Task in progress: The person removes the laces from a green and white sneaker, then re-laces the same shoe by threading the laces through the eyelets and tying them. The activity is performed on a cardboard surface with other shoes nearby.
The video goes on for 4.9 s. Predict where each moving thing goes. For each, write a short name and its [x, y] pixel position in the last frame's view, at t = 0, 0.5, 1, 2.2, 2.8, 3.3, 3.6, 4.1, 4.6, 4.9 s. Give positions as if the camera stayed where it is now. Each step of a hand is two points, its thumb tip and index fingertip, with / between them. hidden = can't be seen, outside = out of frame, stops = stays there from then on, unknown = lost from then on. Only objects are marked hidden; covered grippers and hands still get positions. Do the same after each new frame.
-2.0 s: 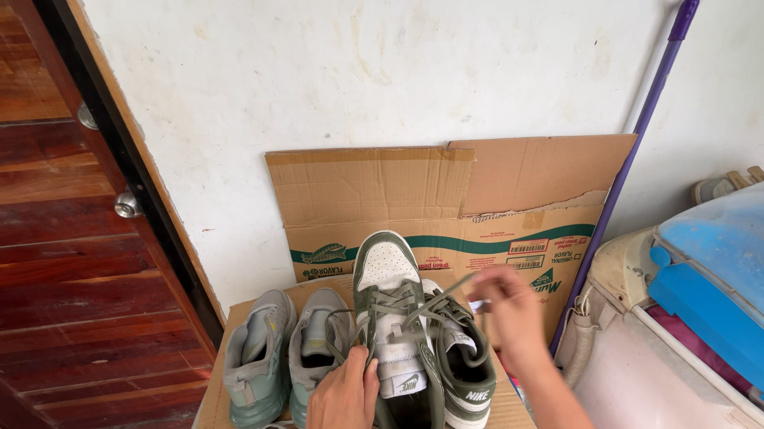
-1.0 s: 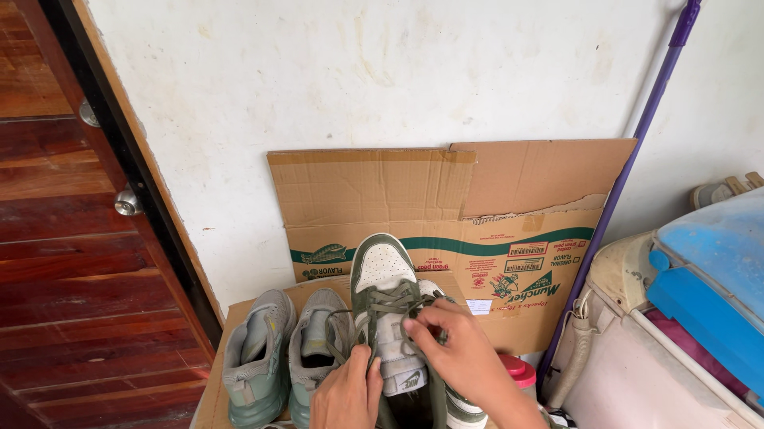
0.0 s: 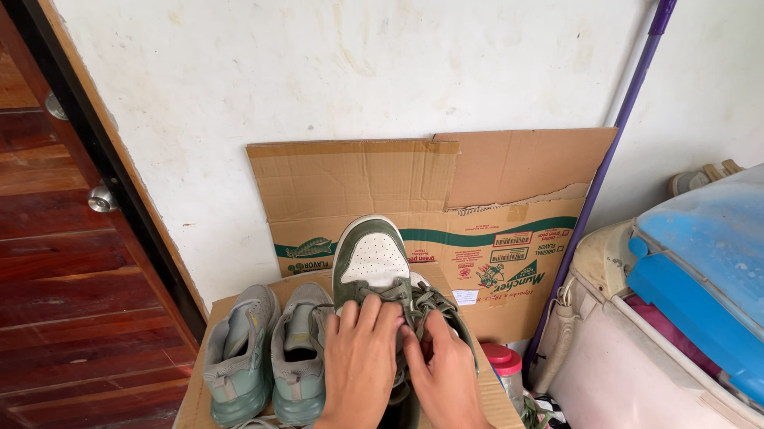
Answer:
green and white sneaker: [380, 307] [391, 314] [386, 307] [385, 311] [382, 304] [382, 314] [378, 315] [374, 308] [361, 316] [360, 318]
olive green shoelace: [388, 296] [394, 294] [395, 291] [384, 289] [388, 291] [367, 298] [366, 301] [381, 295] [364, 301] [359, 303]
left hand: [398, 324]/[396, 313] [381, 310]/[381, 307] [399, 323]/[391, 310] [376, 296]/[376, 294] [395, 326]/[391, 307] [321, 297]/[325, 291] [297, 299]/[306, 302] [387, 324]/[379, 313] [367, 316]/[364, 316] [367, 332]/[366, 325]
right hand: [406, 332]/[427, 339] [424, 319]/[431, 323] [415, 322]/[422, 329] [414, 319]/[421, 326] [410, 320]/[418, 326] [408, 319]/[416, 324] [406, 319]/[413, 326] [402, 325]/[410, 329] [381, 331]/[391, 335] [391, 326]/[398, 328]

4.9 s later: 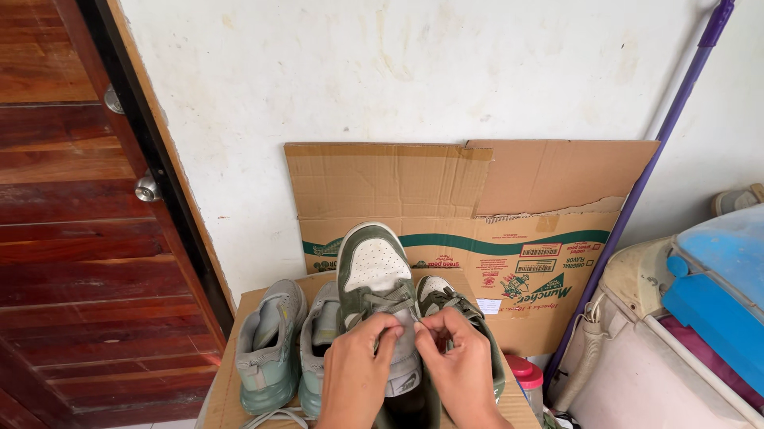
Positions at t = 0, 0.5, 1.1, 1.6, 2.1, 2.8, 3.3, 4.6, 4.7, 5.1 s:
green and white sneaker: [387, 319] [394, 318] [387, 316] [397, 317] [394, 314] [395, 312] [411, 315] [410, 316] [410, 316] [402, 309]
olive green shoelace: [386, 304] [388, 302] [378, 298] [400, 293] [393, 293] [388, 297] [432, 293] [437, 297] [434, 297] [400, 294]
left hand: [393, 333]/[392, 326] [399, 364]/[367, 363] [380, 349]/[365, 353] [385, 348]/[371, 351] [383, 347]/[369, 350] [386, 350]/[371, 348] [392, 347]/[377, 348] stops
right hand: [417, 329]/[424, 332] [425, 327]/[434, 330] [396, 314]/[400, 307] [437, 297]/[429, 276] [411, 306]/[410, 300] [397, 316]/[399, 307] [492, 280]/[491, 280] [506, 276]/[504, 279] [488, 275]/[497, 266] [398, 315]/[398, 305]

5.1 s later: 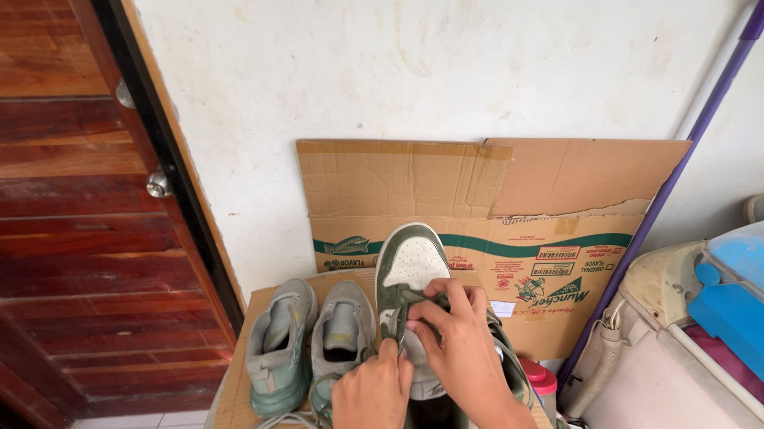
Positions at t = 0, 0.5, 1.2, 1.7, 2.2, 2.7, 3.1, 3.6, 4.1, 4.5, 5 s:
green and white sneaker: [417, 319] [420, 319] [423, 322] [420, 323] [413, 329] [408, 331] [402, 329] [415, 325] stops
olive green shoelace: [415, 304] [425, 299] [429, 302] [438, 305] [412, 310] [412, 312] [384, 305] [431, 307] [420, 312] [392, 315] [426, 310]
left hand: [404, 357]/[389, 355] [408, 352]/[395, 360] [415, 355]/[386, 360] [425, 317]/[422, 308] [393, 324]/[392, 301] [407, 311]/[404, 311] [351, 293]/[336, 271] [431, 324]/[424, 320] [410, 330]/[407, 325] [300, 274]/[309, 280] [427, 330]/[417, 323]
right hand: [413, 327]/[413, 316] [433, 333]/[436, 330] [442, 320]/[458, 323] [444, 324]/[453, 323] [438, 325]/[448, 327] stops

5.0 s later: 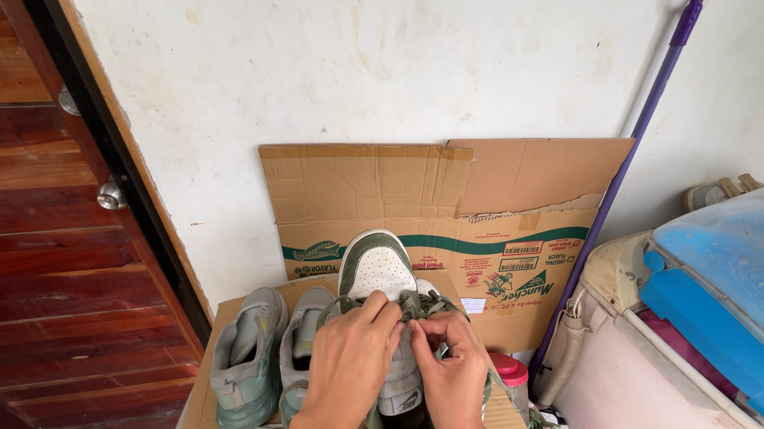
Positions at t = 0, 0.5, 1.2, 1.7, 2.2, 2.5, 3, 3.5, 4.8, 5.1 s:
olive green shoelace: [400, 307] [389, 311] [393, 305] [383, 305] [393, 306] [383, 302] [387, 306] [394, 308] [402, 313] [392, 311]
left hand: [401, 328]/[391, 321] [368, 312]/[376, 314] [407, 327]/[402, 312] [371, 309]/[382, 310] [397, 330]/[385, 323] [408, 326]/[408, 290] [379, 320]/[381, 312] [402, 330]/[395, 323] [398, 349]/[392, 327] [393, 337]/[385, 326]
right hand: [413, 326]/[423, 326] [410, 324]/[418, 325] [417, 324]/[425, 322] [420, 319]/[427, 319] [423, 319]/[430, 318] [422, 322]/[430, 321] [416, 320]/[424, 320] [412, 328]/[421, 327] [407, 337]/[418, 308] [409, 322]/[407, 314]

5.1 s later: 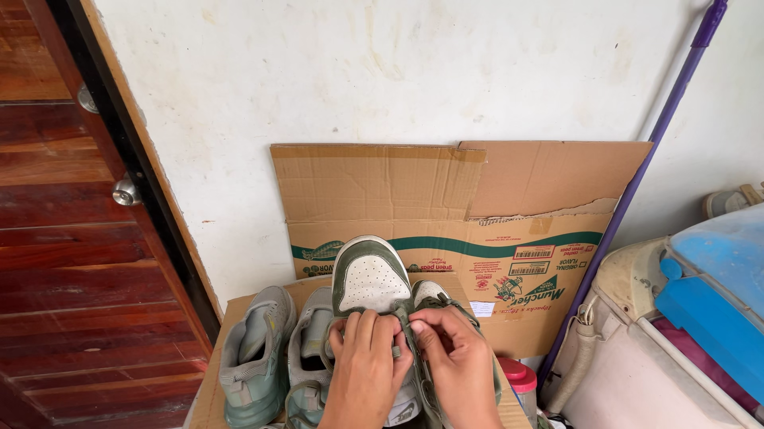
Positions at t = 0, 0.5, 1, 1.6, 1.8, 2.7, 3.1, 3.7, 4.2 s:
green and white sneaker: [383, 328] [383, 326] [397, 321] [403, 326] [397, 327] [381, 335] [395, 332] [405, 331] [405, 333]
olive green shoelace: [400, 315] [400, 312] [396, 315] [389, 311] [379, 311] [384, 321] [399, 316] [387, 315] [433, 314]
left hand: [401, 341]/[393, 329] [393, 360]/[394, 329] [427, 394]/[418, 368] [380, 313]/[357, 280] [350, 300]/[340, 286] [372, 366]/[358, 369] [383, 366]/[372, 366] [392, 365]/[380, 364] [386, 364]/[374, 365]
right hand: [417, 326]/[415, 317] [407, 336]/[419, 305] [443, 319]/[444, 311] [442, 328]/[444, 304] [436, 338]/[418, 299] [426, 320]/[424, 307] [437, 314]/[437, 306] [399, 345]/[405, 331] [513, 294]/[504, 296]

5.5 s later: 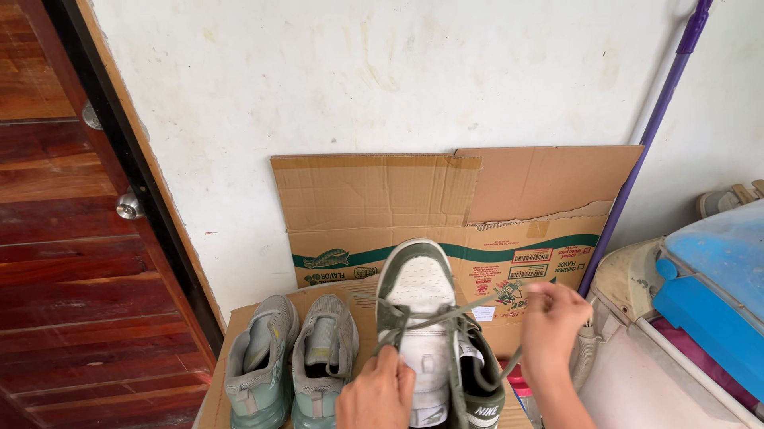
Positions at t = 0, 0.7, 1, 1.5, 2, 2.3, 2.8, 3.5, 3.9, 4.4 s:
green and white sneaker: [419, 334] [409, 333] [397, 337] [408, 332] [401, 327] [401, 329] [399, 328] [404, 326] [411, 331] [411, 327]
olive green shoelace: [448, 313] [427, 311] [503, 349] [408, 319] [423, 311] [421, 313] [426, 311] [436, 307] [404, 295] [438, 311]
left hand: [401, 366]/[390, 364] [394, 366]/[384, 362] [377, 369]/[368, 369] [395, 376]/[378, 361] [411, 327]/[411, 315] [405, 319]/[405, 314] [412, 330]/[415, 319] [429, 328]/[425, 309] [379, 287]/[372, 283] [425, 328]/[422, 321]
right hand: [533, 285]/[533, 283] [473, 300]/[473, 294] [558, 301]/[558, 294] [418, 329]/[448, 337] [426, 330]/[442, 335] [425, 327]/[438, 334] [432, 339]/[438, 314] [443, 323]/[447, 320] [448, 321]/[455, 323] [443, 325]/[450, 325]

